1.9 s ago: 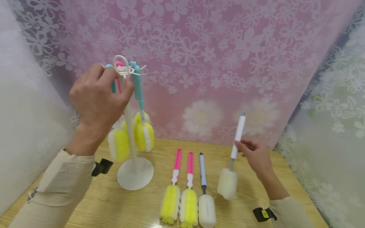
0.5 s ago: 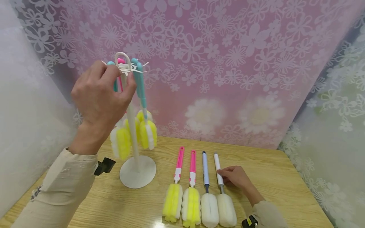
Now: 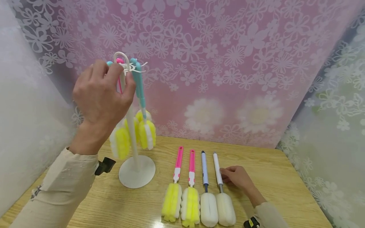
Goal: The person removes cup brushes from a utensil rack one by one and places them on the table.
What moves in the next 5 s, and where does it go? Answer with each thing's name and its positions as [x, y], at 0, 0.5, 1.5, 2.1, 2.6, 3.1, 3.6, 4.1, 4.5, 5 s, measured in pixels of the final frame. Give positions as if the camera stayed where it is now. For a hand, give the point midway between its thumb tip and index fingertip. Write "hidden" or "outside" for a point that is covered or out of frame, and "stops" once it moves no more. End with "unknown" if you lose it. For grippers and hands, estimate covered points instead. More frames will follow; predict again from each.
teal-handled yellow sponge brush: [144, 110] [144, 110] [144, 110] [144, 110] [137, 115] [136, 116] [151, 112] [202, 114] [236, 136] [247, 168]
right hand: [225, 171] [232, 166] [195, 138] [151, 113] [144, 110] [142, 109] [157, 107] [208, 107] [242, 126] [248, 154]

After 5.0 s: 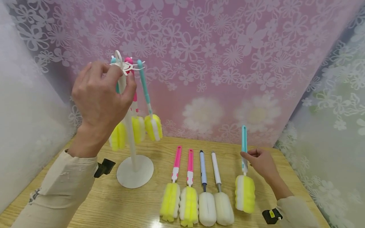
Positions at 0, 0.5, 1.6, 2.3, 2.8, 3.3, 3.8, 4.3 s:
teal-handled yellow sponge brush: [245, 168] [240, 184] [237, 188] [232, 180] stops
teal-handled yellow sponge brush: [149, 104] [149, 104] [149, 104] [149, 104] [149, 104] [149, 104] [149, 104] [146, 115]
right hand: [246, 154] [240, 170] [238, 171] [241, 162] [229, 154] [208, 145] [181, 127] [154, 110]

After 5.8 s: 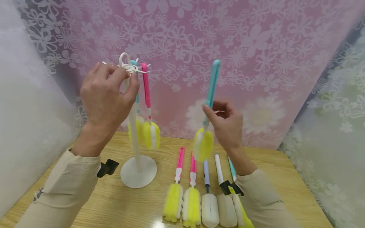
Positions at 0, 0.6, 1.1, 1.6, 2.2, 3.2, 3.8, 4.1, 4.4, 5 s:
teal-handled yellow sponge brush: [208, 113] [266, 150] [268, 183] [260, 188] stops
right hand: [211, 106] [271, 138] [269, 167] [257, 174] [253, 179] [262, 169] [253, 160] [237, 155] [197, 140] [150, 108]

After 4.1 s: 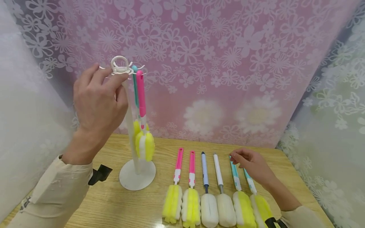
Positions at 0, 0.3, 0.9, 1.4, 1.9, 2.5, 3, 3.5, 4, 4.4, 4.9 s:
pink-handled yellow sponge brush: [143, 117] [143, 117] [141, 117] [142, 117] [171, 112] [267, 120] [302, 157] [287, 181] [274, 187] [270, 189] [269, 189]
right hand: [234, 154] [194, 141] [147, 110] [146, 110] [175, 103] [269, 113] [307, 147] [288, 164] [273, 171] [270, 176] [267, 178]

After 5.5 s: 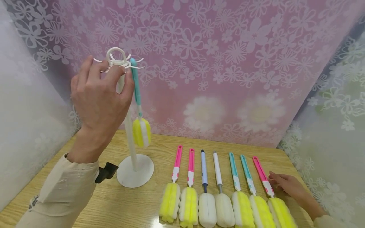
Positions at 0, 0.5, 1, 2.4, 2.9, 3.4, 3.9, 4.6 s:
teal-handled yellow sponge brush: [139, 105] [139, 105] [139, 105] [139, 105] [138, 107] [140, 108] [165, 108] [264, 131]
right hand: [273, 175] [279, 169] [245, 141] [147, 100] [142, 101] [143, 102] [168, 101] [269, 123]

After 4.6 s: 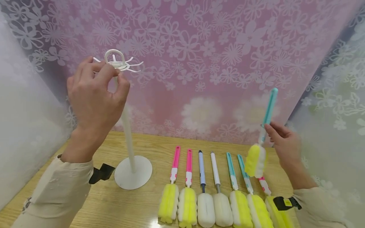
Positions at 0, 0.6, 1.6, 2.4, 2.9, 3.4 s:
teal-handled yellow sponge brush: [263, 134] [311, 164] [290, 191] [281, 191] stops
right hand: [268, 125] [318, 155] [288, 175] [279, 179] [280, 180] unknown

